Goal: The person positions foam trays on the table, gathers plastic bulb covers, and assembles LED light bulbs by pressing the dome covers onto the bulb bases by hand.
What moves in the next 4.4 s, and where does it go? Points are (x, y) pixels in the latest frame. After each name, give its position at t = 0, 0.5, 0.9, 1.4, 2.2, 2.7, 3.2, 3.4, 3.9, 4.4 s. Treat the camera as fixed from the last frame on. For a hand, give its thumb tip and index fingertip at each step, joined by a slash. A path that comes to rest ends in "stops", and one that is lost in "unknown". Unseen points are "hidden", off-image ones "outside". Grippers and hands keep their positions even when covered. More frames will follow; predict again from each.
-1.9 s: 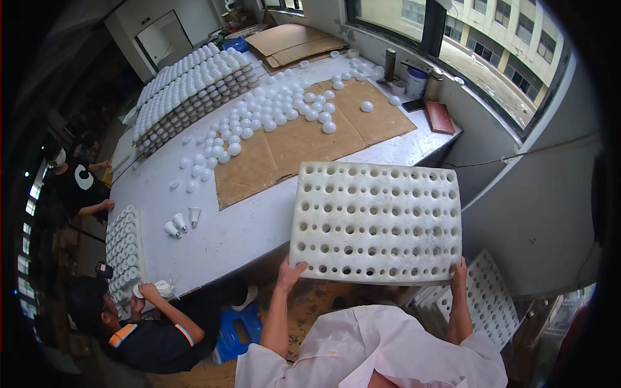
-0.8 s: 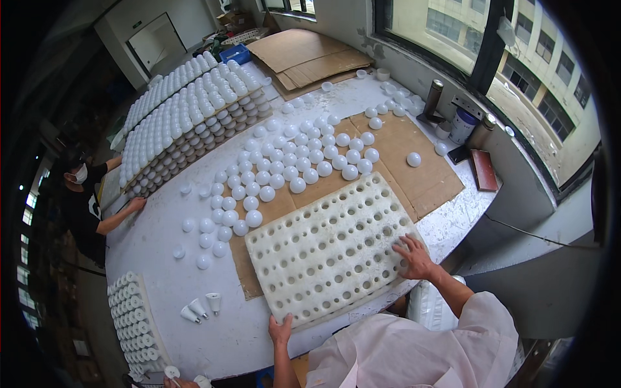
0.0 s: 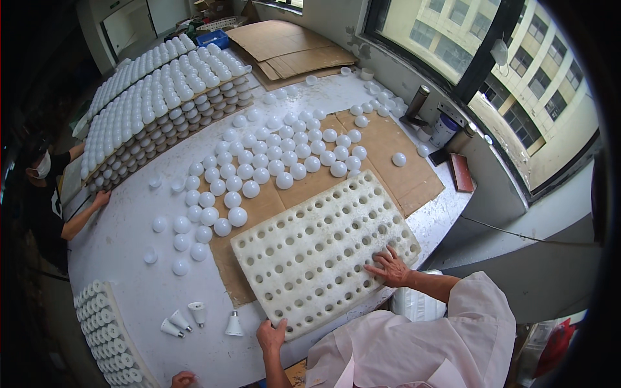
white perforated foam tray: (325, 254) (321, 214) (260, 110) (238, 117) (260, 117) (299, 128) (312, 135) (332, 184) (331, 260) (322, 257)
white perforated foam tray: hidden (328, 259) (328, 259) (328, 259) (328, 259) (319, 246) (323, 251) (329, 272) hidden hidden
left hand: (286, 325)/(277, 325) (230, 282)/(238, 277) (202, 160)/(182, 141) (208, 142)/(200, 136) (220, 150)/(211, 147) (270, 250)/(242, 233) (273, 266)/(242, 250) (273, 270)/(241, 258) (258, 278)/(248, 266) (253, 285)/(248, 280)
right hand: (383, 279)/(366, 267) (401, 202)/(385, 188) (318, 92)/(300, 86) (296, 90)/(289, 81) (331, 80)/(323, 69) (353, 96)/(339, 92) (372, 118)/(354, 110) (407, 191)/(395, 174) (395, 280)/(382, 276) (409, 233)/(420, 211)

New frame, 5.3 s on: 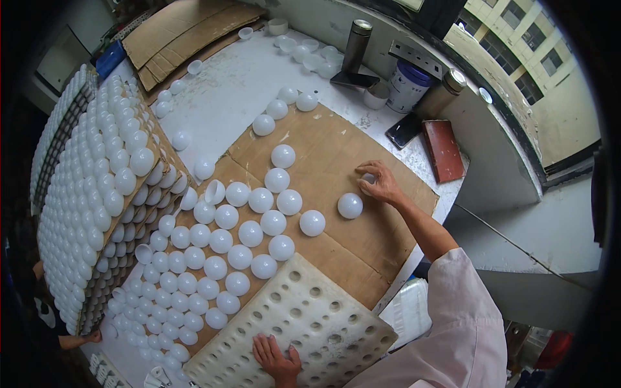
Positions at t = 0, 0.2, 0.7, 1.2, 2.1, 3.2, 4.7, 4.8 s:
white dome bulb cover: (369, 179) (360, 191) (360, 191) hidden hidden hidden hidden hidden
bunch of white dome bulb covers: (284, 107) (284, 107) (277, 143) (321, 228) hidden hidden hidden hidden
left hand: (289, 349)/(268, 338) (287, 347)/(266, 336) (286, 347)/(267, 335) (285, 356)/(268, 345) outside outside outside outside
right hand: (359, 180)/(358, 163) (307, 123)/(307, 102) (263, 151)/(263, 133) (335, 203)/(331, 177) outside outside outside outside

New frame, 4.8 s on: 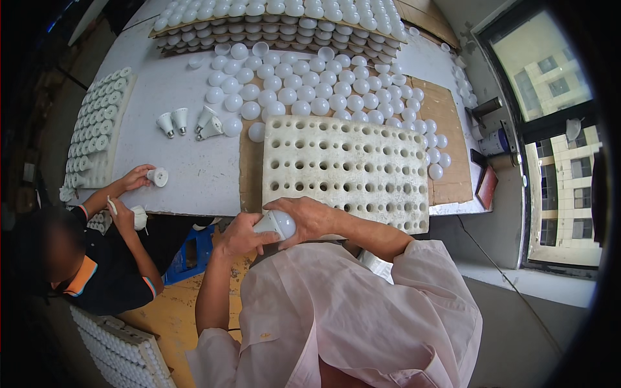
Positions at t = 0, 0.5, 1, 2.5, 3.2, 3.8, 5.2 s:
white LED bulb base: (266, 225) (282, 232) (285, 211) hidden hidden hidden hidden
white dome bulb cover: (283, 224) (302, 230) (301, 203) (275, 108) stops
white LED bulb base: (211, 128) (211, 128) (211, 128) (226, 178) (287, 207) (286, 209) hidden
white dome bulb cover: hidden hidden hidden (259, 159) (306, 202) (304, 208) (311, 108)
left hand: (279, 236)/(273, 232) (302, 237)/(290, 225) (297, 207)/(298, 214) (221, 184)/(227, 177) (299, 221)/(294, 213) (307, 215)/(300, 211) (239, 162)/(232, 155)
right hand: (284, 247)/(268, 207) (295, 238)/(285, 221) (302, 216)/(294, 188) (249, 179)/(244, 139) (309, 226)/(293, 185) (303, 226)/(292, 197) (304, 117)/(310, 93)

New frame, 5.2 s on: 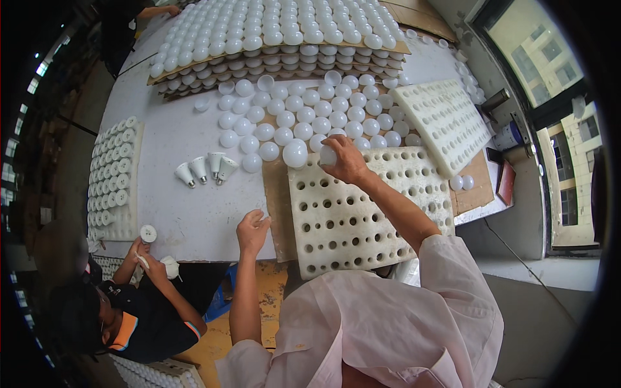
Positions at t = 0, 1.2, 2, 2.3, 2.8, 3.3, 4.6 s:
white LED bulb base: (226, 170) (244, 201) (314, 246) (315, 253) (314, 263) (323, 269) (325, 246)
white dome bulb cover: hidden (376, 144) (343, 230) (340, 240) (332, 263) (341, 268) (336, 231)
left hand: (269, 219)/(260, 211) (253, 199)/(235, 188) (331, 273)/(324, 256) (334, 279)/(325, 263) (333, 284)/(326, 273) (345, 283)/(337, 273) (325, 226)/(333, 238)
right hand: (325, 167)/(327, 141) (367, 148)/(372, 127) (347, 267)/(337, 225) (346, 276)/(329, 237) (333, 286)/(319, 261) (343, 283)/(338, 268) (340, 231)/(330, 226)

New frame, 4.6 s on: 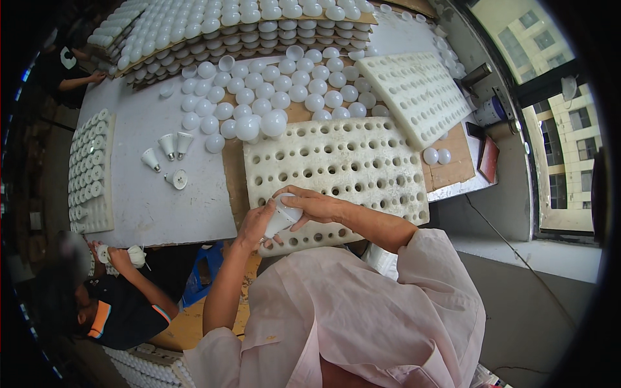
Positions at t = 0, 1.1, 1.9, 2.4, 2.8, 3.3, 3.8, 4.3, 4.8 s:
white dome bulb cover: (288, 206) (294, 120) (303, 119) stops
white LED bulb base: hidden (155, 191) (173, 196) (211, 201) (288, 214) (292, 226) (283, 235) (280, 232) hidden
white dome bulb cover: hidden hidden (212, 156) (265, 179) (309, 196) (302, 219) (297, 229) (292, 219) (330, 120)
left hand: (268, 199)/(281, 212) (172, 192)/(163, 178) (172, 205)/(170, 194) (219, 216)/(224, 200) (293, 232)/(291, 217) (302, 243)/(294, 232) (297, 243)/(293, 234) (281, 224)/(288, 228) (219, 196)/(212, 187)
right hand: (281, 203)/(276, 199) (273, 126)/(282, 103) (198, 168)/(193, 144) (250, 199)/(242, 160) (313, 221)/(298, 184) (314, 243)/(293, 204) (291, 244)/(280, 222) (294, 231)/(288, 203) (323, 129)/(328, 100)

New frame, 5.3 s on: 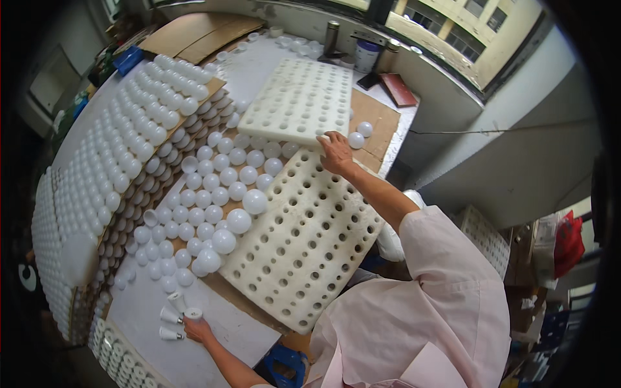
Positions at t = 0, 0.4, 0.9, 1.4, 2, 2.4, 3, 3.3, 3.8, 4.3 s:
whiter perforated foam tray: (301, 101) (315, 92) (453, 186) (477, 241) (456, 217) (423, 218) (423, 218) (423, 218) hidden hidden
white LED bulb base: (193, 314) (205, 316) (251, 292) (286, 281) (320, 263) (313, 302) (305, 325) (300, 335) (288, 350) (293, 351)
white dome bulb cover: hidden hidden hidden hidden hidden (363, 135) (338, 182) (309, 305) (297, 335) (302, 342)
left hand: (198, 319)/(187, 318) (216, 309)/(203, 315) (265, 287)/(243, 279) (302, 280)/(281, 267) (334, 264)/(314, 254) (328, 301)/(307, 297) (320, 329)/(306, 320) (314, 342)/(303, 328) (304, 356)/(293, 343) (312, 355)/(299, 348)
right hand: (324, 157)/(319, 139) (348, 127)/(350, 115) (476, 253)/(475, 252) (508, 285)/(510, 286) (465, 213)/(473, 208) (379, 150)/(376, 134) (346, 194)/(329, 170) (324, 317)/(291, 300) (313, 345)/(276, 335) (319, 351)/(283, 341)

